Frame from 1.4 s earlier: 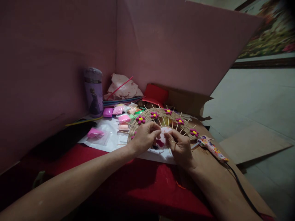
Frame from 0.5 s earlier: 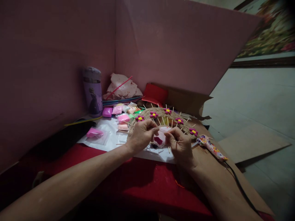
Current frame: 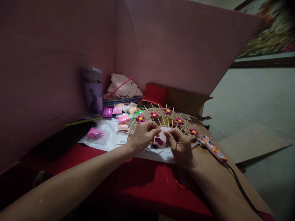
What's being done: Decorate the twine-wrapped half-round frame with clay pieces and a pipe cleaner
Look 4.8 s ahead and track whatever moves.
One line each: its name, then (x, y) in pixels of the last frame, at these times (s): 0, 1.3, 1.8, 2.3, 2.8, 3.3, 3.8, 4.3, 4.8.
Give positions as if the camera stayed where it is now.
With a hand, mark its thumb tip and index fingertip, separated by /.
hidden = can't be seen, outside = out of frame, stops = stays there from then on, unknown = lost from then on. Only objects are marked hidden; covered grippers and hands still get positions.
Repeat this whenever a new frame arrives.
small clear bag of magenta clay: (160, 139) (158, 142) (159, 146) (160, 148) stops
thin wooden stick: (170, 149) (169, 147) (168, 150) (168, 150) (167, 150) (166, 150) (163, 150) stops
left hand: (161, 129)/(160, 132) (162, 133)/(157, 136) (163, 136)/(161, 139) (165, 139)/(162, 141) (165, 140)/(161, 141) (162, 141)/(160, 140) stops
right hand: (165, 133)/(166, 137) (162, 136)/(162, 142) (161, 140)/(159, 144) (163, 139)/(161, 144) (162, 140)/(161, 145) (163, 141)/(160, 144) (164, 146)/(159, 145) stops

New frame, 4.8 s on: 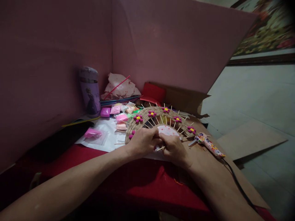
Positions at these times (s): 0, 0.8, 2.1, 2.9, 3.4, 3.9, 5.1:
small clear bag of magenta clay: (158, 147) (158, 147) (158, 147) (158, 148) (158, 148) (158, 148) (157, 137)
thin wooden stick: (161, 149) (162, 148) (161, 148) (161, 148) (161, 148) (161, 148) (168, 148)
left hand: (158, 140)/(157, 141) (158, 140)/(157, 140) (158, 140)/(156, 141) (158, 140)/(157, 140) (158, 140)/(157, 141) (158, 140)/(157, 141) (157, 128)/(155, 131)
right hand: (163, 144)/(157, 143) (163, 145)/(157, 143) (162, 145)/(158, 145) (162, 144)/(157, 143) (162, 145)/(157, 144) (161, 144)/(157, 145) (162, 130)/(162, 137)

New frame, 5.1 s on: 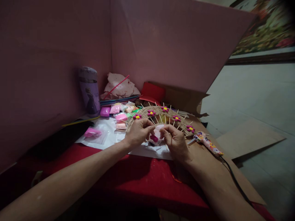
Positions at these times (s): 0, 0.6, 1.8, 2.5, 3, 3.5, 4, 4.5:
small clear bag of magenta clay: (156, 136) (156, 137) (156, 138) (156, 138) (157, 137) (157, 138) (155, 140) (155, 142)
left hand: (156, 127)/(154, 130) (156, 129)/(156, 131) (156, 131)/(157, 133) (158, 129)/(157, 132) (160, 129)/(158, 132) (159, 130)/(158, 133) (156, 132)/(158, 135) (155, 134)/(156, 136)
right hand: (161, 129)/(161, 135) (160, 131)/(161, 135) (160, 133)/(160, 136) (160, 133)/(158, 134) (160, 132)/(159, 135) (160, 133)/(159, 136) (158, 135)/(156, 137) (157, 136)/(156, 139)

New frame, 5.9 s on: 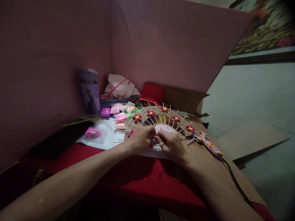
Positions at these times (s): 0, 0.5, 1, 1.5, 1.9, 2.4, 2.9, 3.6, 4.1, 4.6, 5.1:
small clear bag of magenta clay: (153, 142) (154, 138) (155, 137) (156, 135) (156, 136) (158, 131) (158, 132) (156, 132) (156, 132) (155, 133) (157, 131)
thin wooden stick: (160, 144) (164, 142) (166, 145) (167, 148) (168, 148) (168, 148) (169, 142) (167, 144) stops
left hand: (154, 136)/(154, 138) (155, 129)/(155, 130) (156, 128)/(155, 131) (157, 129)/(156, 132) (157, 130)/(156, 133) (164, 138)/(160, 135) (164, 133)/(159, 133) (165, 136)/(161, 130) (162, 140)/(162, 130) (163, 143)/(161, 134) (165, 138)/(164, 134)
right hand: (156, 137)/(156, 141) (157, 132)/(156, 135) (158, 131)/(157, 134) (160, 129)/(160, 133) (160, 130)/(160, 134) (163, 128)/(163, 132) (161, 132)/(160, 132) (159, 133)/(157, 134) (159, 134)/(155, 135) (158, 134)/(155, 136) (160, 134)/(156, 133)

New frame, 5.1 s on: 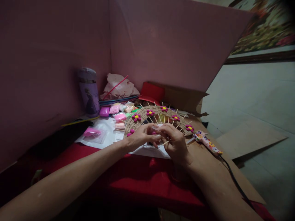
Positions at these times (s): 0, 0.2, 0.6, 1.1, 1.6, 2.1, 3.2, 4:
small clear bag of magenta clay: (156, 131) (156, 131) (157, 130) (157, 131) (157, 133) (157, 136) (157, 138) (156, 142)
thin wooden stick: (165, 143) (166, 143) (165, 145) (165, 147) (164, 147) (169, 149) (166, 151) (162, 153)
left hand: (164, 137)/(163, 133) (164, 137)/(163, 132) (163, 129)/(161, 131) (163, 128)/(162, 132) (161, 127)/(161, 133) (164, 127)/(163, 133) (162, 136)/(162, 139) (156, 143)/(158, 144)
right hand: (159, 133)/(155, 133) (160, 133)/(156, 131) (159, 134)/(155, 132) (157, 136)/(153, 134) (157, 136)/(153, 134) (160, 135)/(157, 133) (158, 138)/(153, 135) (155, 140)/(153, 141)

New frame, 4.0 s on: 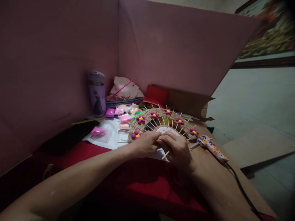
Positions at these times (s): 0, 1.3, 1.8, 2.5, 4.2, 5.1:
small clear bag of magenta clay: (159, 144) (160, 134) (158, 136) (158, 139) (161, 134) (160, 136)
thin wooden stick: (165, 155) (171, 150) stops
left hand: (160, 144)/(162, 146) (163, 128)/(160, 127) (163, 127)/(160, 130) (163, 131)/(162, 133) (163, 129)/(161, 131) (165, 130)/(163, 132)
right hand: (159, 141)/(157, 143) (166, 130)/(166, 131) (163, 132)/(164, 137) (162, 134)/(162, 136) (168, 130)/(167, 126) (165, 131)/(165, 134)

